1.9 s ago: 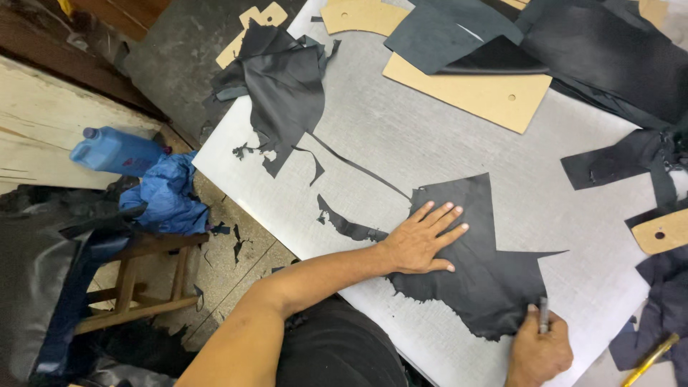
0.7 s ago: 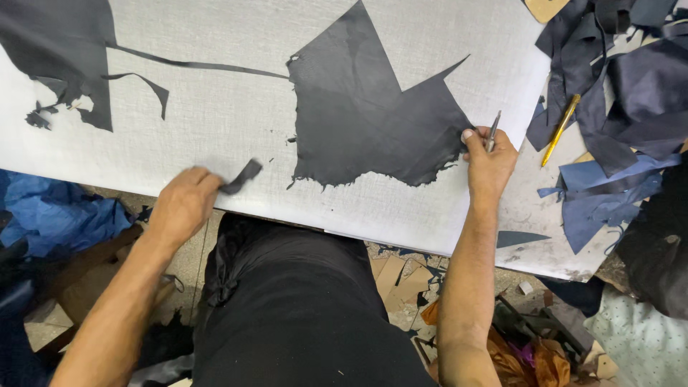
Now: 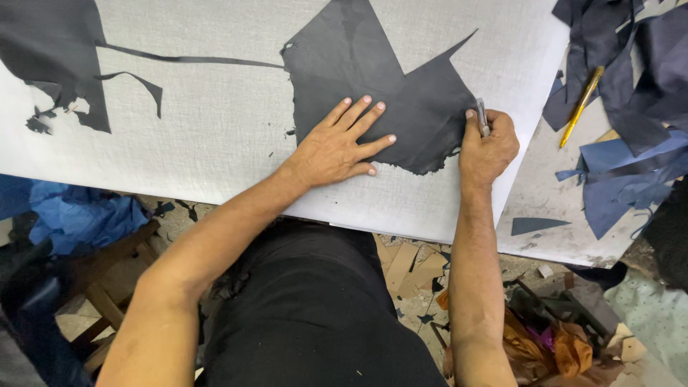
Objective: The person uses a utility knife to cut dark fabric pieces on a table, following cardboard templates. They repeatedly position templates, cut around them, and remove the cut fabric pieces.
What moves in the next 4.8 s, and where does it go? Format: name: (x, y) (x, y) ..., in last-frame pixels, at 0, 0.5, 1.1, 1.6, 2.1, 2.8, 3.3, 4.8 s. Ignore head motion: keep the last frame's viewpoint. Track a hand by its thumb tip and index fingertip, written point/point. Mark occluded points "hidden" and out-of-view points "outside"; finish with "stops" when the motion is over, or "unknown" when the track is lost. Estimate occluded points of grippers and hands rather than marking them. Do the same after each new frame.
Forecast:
silver utility knife: (483, 118) (480, 114) (468, 130) (466, 123) (472, 113) (504, 113) hidden (508, 143)
left hand: (379, 176)/(394, 138) (373, 174)/(388, 138) (389, 128)/(365, 66) (403, 98)/(392, 45) (406, 268)/(442, 217) outside (150, 334)/(208, 252) outside
right hand: (470, 113)/(480, 120) (463, 111)/(479, 111) (462, 113)/(474, 122) (464, 113)/(477, 110) (472, 106)/(485, 99) (496, 102)/(509, 103) (475, 81)/(499, 85) (491, 126)/(501, 128)

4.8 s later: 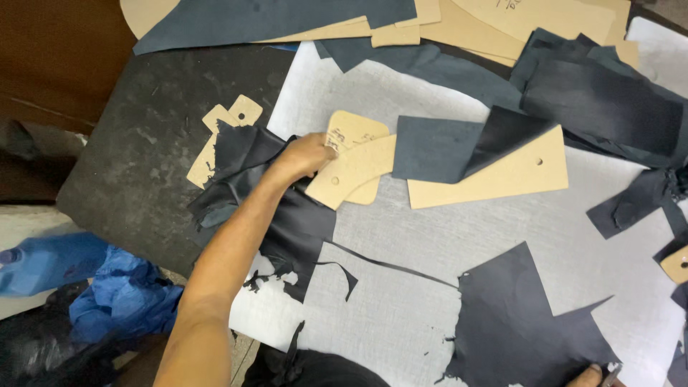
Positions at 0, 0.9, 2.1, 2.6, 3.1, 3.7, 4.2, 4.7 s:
silver utility knife: (611, 375) (595, 363) (487, 181) (448, 156) (409, 132) (419, 329) (421, 372) outside
rounded square cardboard template: (356, 151) (357, 174) (357, 174) (357, 174) (357, 174) (356, 160) (357, 155) (348, 243)
stack of large templates topped with teal leather: (274, 19) (274, 19) hidden hidden outside (318, 38) hidden hidden
large teal leather panel: hidden hidden (344, 96) (367, 72) (394, 44) (394, 44) hidden hidden
folded teal and black leather panel: (468, 145) (464, 174) (455, 153) (455, 153) (455, 153) (455, 153) (455, 153) hidden
left hand: (332, 150)/(331, 146) (402, 207)/(401, 193) unknown
right hand: (590, 352)/(600, 356) (580, 362)/(583, 367) (449, 168)/(459, 178) unknown

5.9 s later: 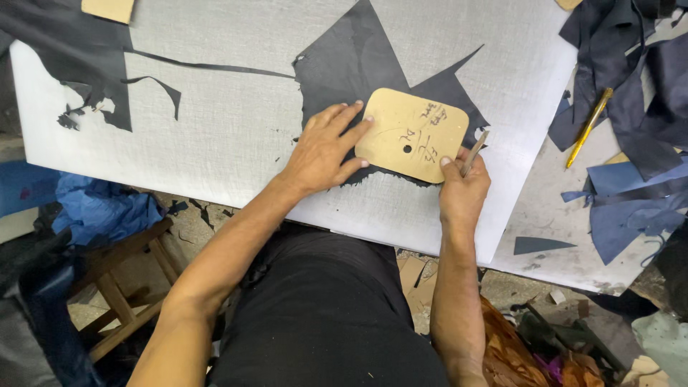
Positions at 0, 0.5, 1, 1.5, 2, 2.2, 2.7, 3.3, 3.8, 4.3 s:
silver utility knife: (474, 153) (403, 184) (418, 184) (416, 188) (507, 165) (459, 103) (398, 97) (474, 100) (471, 122) (498, 151)
left hand: (362, 162)/(365, 125) (370, 168)/(370, 128) (374, 176)/(373, 138) (369, 164)/(374, 132) (411, 182)/(410, 136) (438, 193)/(437, 136) (437, 196)/(435, 142) (414, 166)/(454, 113) (402, 162)/(454, 109) (425, 138)/(451, 114)
right hand: (455, 160)/(462, 150) (421, 195)/(425, 162) (426, 192)/(436, 160) (424, 187)/(433, 161) (498, 175)/(511, 143) (481, 125)/(472, 102) (428, 112)/(415, 90) (495, 122)/(483, 99) (481, 150)/(481, 127) (514, 180)/(506, 163)

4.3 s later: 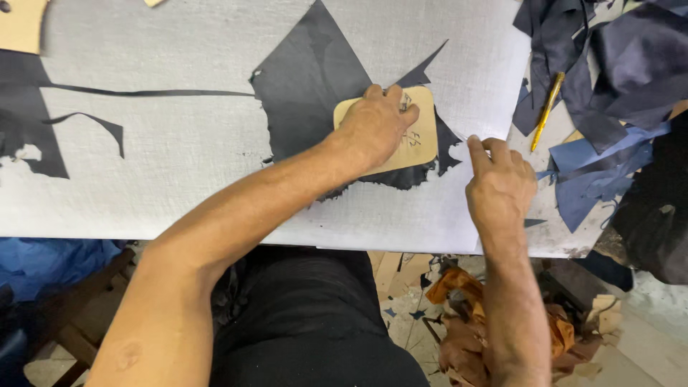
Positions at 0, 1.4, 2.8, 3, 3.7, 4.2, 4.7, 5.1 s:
silver utility knife: (464, 140) (379, 189) (427, 169) (419, 172) (435, 203) (417, 195) (438, 228) (490, 239)
triangular teal leather scrap: (534, 223) (534, 223) (534, 223) (534, 223) (534, 223) (534, 223) (534, 223) (483, 234)
left hand: (393, 135)/(415, 108) (360, 143)/(415, 112) (409, 167)/(401, 124) (405, 164)/(394, 122) (397, 177)/(400, 129) (367, 181)/(377, 142) (348, 173)/(355, 133) (352, 175)/(359, 135)
right hand: (483, 166)/(473, 150) (402, 208)/(387, 186) (421, 187)/(430, 168) (413, 184)/(425, 167) (428, 223)/(435, 205) (409, 208)/(425, 195) (430, 230)/(455, 222) (482, 238)/(482, 246)

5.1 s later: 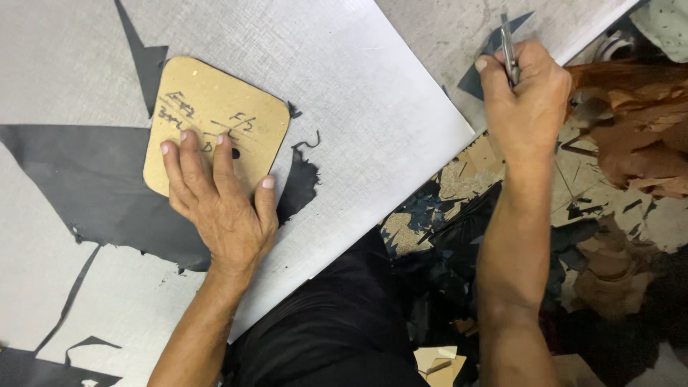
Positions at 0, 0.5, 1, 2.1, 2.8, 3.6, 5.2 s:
silver utility knife: (509, 52) (394, 60) (155, 82) (291, 78) outside (400, 226) (379, 41)
angular black leather piece: (91, 188) (91, 188) (91, 188) (91, 188) (140, 181) (306, 288) (190, 153)
rounded square cardboard template: (217, 131) (217, 131) (217, 131) outside outside stops
left hand: (268, 177)/(224, 140) (329, 210)/(287, 167) (335, 172)/(267, 125) outside (225, 222)/(205, 239) (255, 314)/(259, 300) (224, 173)/(161, 122)
right hand: (496, 61)/(505, 71) (420, 80)/(398, 43) (179, 109)/(166, 121) (296, 88)/(305, 70) outside (387, 235)/(396, 225) (359, 56)/(378, 51)

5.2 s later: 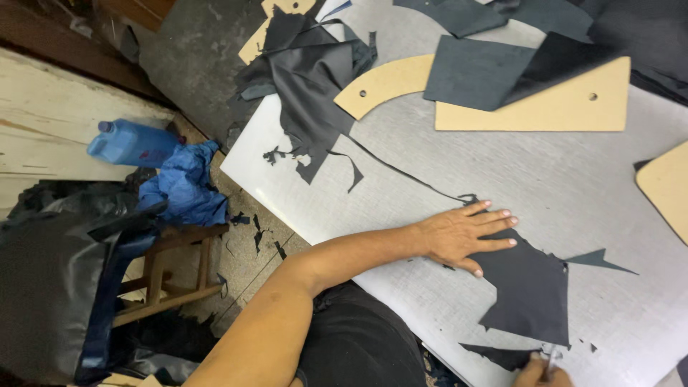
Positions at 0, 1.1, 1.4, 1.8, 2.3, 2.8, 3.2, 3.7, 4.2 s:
silver utility knife: (550, 362) outside outside outside outside outside outside (533, 314) (512, 332)
crumpled black leather remnant: (306, 86) (332, 124) (331, 149) (337, 157) (338, 157) (338, 167) stops
narrow cardboard template with hole: hidden outside outside (656, 356) (621, 335) (593, 337) outside (510, 282) (518, 286)
left hand: (481, 279)/(513, 242) (332, 174)/(343, 151) (347, 195)/(351, 158) (366, 196)/(374, 172) (380, 166)/(385, 155) (287, 53)/(272, 32) (335, 75)/(332, 53) (441, 276)/(458, 250) (444, 286)/(454, 254)
right hand: (534, 345)/(540, 360) outside outside outside (610, 363)/(623, 362) (605, 368)/(609, 373) outside (535, 315)/(563, 309) (521, 332)/(535, 320)

